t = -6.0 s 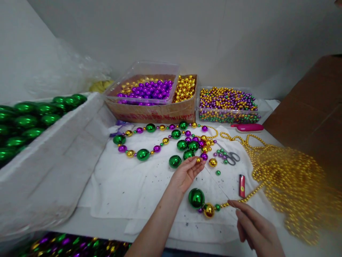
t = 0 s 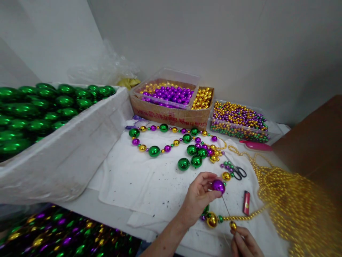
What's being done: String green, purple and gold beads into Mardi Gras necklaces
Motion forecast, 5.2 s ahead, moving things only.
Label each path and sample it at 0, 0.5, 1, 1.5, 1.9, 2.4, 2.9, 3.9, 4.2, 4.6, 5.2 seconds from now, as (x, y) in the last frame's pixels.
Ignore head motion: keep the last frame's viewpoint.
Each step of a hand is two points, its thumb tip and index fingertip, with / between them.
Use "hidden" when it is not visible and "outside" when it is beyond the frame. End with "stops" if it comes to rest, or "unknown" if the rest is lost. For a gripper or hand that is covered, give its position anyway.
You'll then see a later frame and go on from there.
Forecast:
long beading needle: hidden (228, 195) (233, 166) (240, 172) (245, 176) (250, 180) (246, 185) (232, 205) (232, 207) (229, 198) (239, 190)
small gold bead: hidden (232, 202) (209, 195) stops
medium purple bead: (218, 187) (223, 186) (235, 202) (226, 192) (222, 195) (218, 198) (214, 201) stops
small green bead: (224, 182) (224, 182) (224, 182) (224, 182) (224, 182) hidden hidden (211, 173) (211, 174) (221, 182) (245, 209)
partly strung bead necklace: (208, 217) (208, 217) (208, 217) (216, 212) (209, 212) stops
left hand: (223, 194)/(217, 179) (222, 179)/(223, 180) (235, 157)/(240, 161) (240, 188)/(240, 190) (216, 184)/(215, 188) (226, 186)/(229, 185) (215, 175)/(216, 174) (212, 172)/(215, 172) (212, 173)/(216, 173) (223, 178)/(220, 179) (223, 167)/(222, 168)

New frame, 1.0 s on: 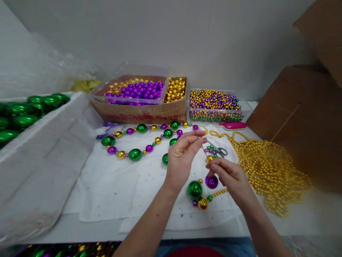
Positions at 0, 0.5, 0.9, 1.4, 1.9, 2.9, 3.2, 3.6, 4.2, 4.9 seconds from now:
long beading needle: (204, 150) (214, 153) (220, 156) (226, 158) (225, 163) (216, 184) (215, 185) (212, 179) (220, 169) (217, 173)
medium purple bead: (211, 181) (205, 175) (203, 178) (201, 182) (200, 185) stops
small green bead: (209, 166) (209, 166) (209, 166) hidden hidden (194, 161) (194, 161) (204, 166) (227, 183) (227, 188)
medium gold bead: (211, 158) (211, 158) (211, 158) (211, 158) (211, 158) (211, 158) (211, 158) (211, 158) (211, 158) (203, 153)
left hand: (202, 142)/(207, 145) (216, 167)/(217, 169) (200, 170)/(201, 174) (211, 168)/(213, 167) (198, 162)/(200, 161) (194, 160)/(197, 159) (194, 161)/(198, 160) (203, 163)/(202, 164) (205, 153)/(204, 154) (200, 153)/(202, 149)
right hand: (213, 164)/(208, 164) (231, 134)/(228, 136) (237, 163)/(235, 164) (234, 183)/(229, 181) (232, 183)/(227, 180) (227, 198)/(223, 198) (227, 200)/(223, 200) (222, 192)/(221, 197) (231, 190)/(227, 188) (232, 194)/(227, 195)

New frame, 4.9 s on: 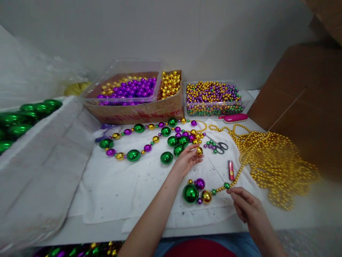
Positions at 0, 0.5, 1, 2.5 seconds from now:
long beading needle: (216, 170) (215, 179) (213, 177) (206, 188)
small green bead: (227, 186) (223, 190) (222, 190) (213, 198)
medium gold bead: (199, 151) (194, 157) (191, 163) (187, 165)
left hand: (198, 150)/(200, 147) (194, 153)/(195, 149) (200, 163)/(197, 150) (189, 155)/(193, 155)
right hand: (232, 192)/(227, 192) (228, 196)/(223, 197) (227, 198)/(224, 196) (218, 206)/(216, 210)

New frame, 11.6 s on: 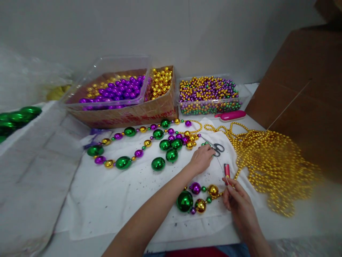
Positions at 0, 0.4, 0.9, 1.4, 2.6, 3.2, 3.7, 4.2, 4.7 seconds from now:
long beading needle: (220, 164) (222, 162) (224, 161) (221, 157) (201, 184) (200, 185) (202, 187) (184, 157) hidden
small purple bead: hidden hidden hidden hidden (179, 166) (180, 167) (192, 179) (188, 174) (184, 169)
left hand: (212, 156)/(216, 155) (209, 158)/(214, 156) (203, 160)/(207, 158) (206, 155)/(207, 153) (176, 165)/(179, 162) (177, 167)/(179, 166) (189, 174)/(191, 175) (182, 156)/(185, 155) (190, 176)/(187, 181)
right hand: (229, 185)/(223, 179) (232, 186)/(226, 180) (233, 185)/(228, 179) (232, 184)/(228, 179) (222, 208)/(216, 201) (223, 212)/(216, 205) (208, 194)/(205, 185) (190, 172)/(185, 172) (209, 137)/(203, 137)

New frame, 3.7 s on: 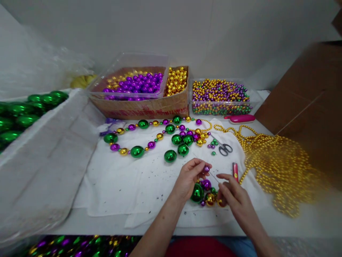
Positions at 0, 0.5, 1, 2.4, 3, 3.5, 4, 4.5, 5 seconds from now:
long beading needle: (215, 178) (207, 145) hidden hidden (210, 164) (216, 142) (218, 140) (201, 179) (196, 179)
small purple bead: (206, 169) (202, 164) (198, 160) (181, 180) (184, 176) (188, 175) stops
partly strung bead necklace: (204, 197) (204, 197) (203, 199) (209, 181) (216, 193) (214, 196) stops
left hand: (205, 163)/(206, 165) (207, 142)/(210, 142) (205, 165)/(201, 171) (187, 180)/(187, 185) (190, 177)/(190, 177) (176, 151)/(177, 151) (180, 153)/(176, 154) (159, 153)/(167, 156) (160, 156)/(168, 156)
right hand: (221, 183)/(217, 177) (210, 159)/(205, 160) (236, 127)/(228, 127) unknown

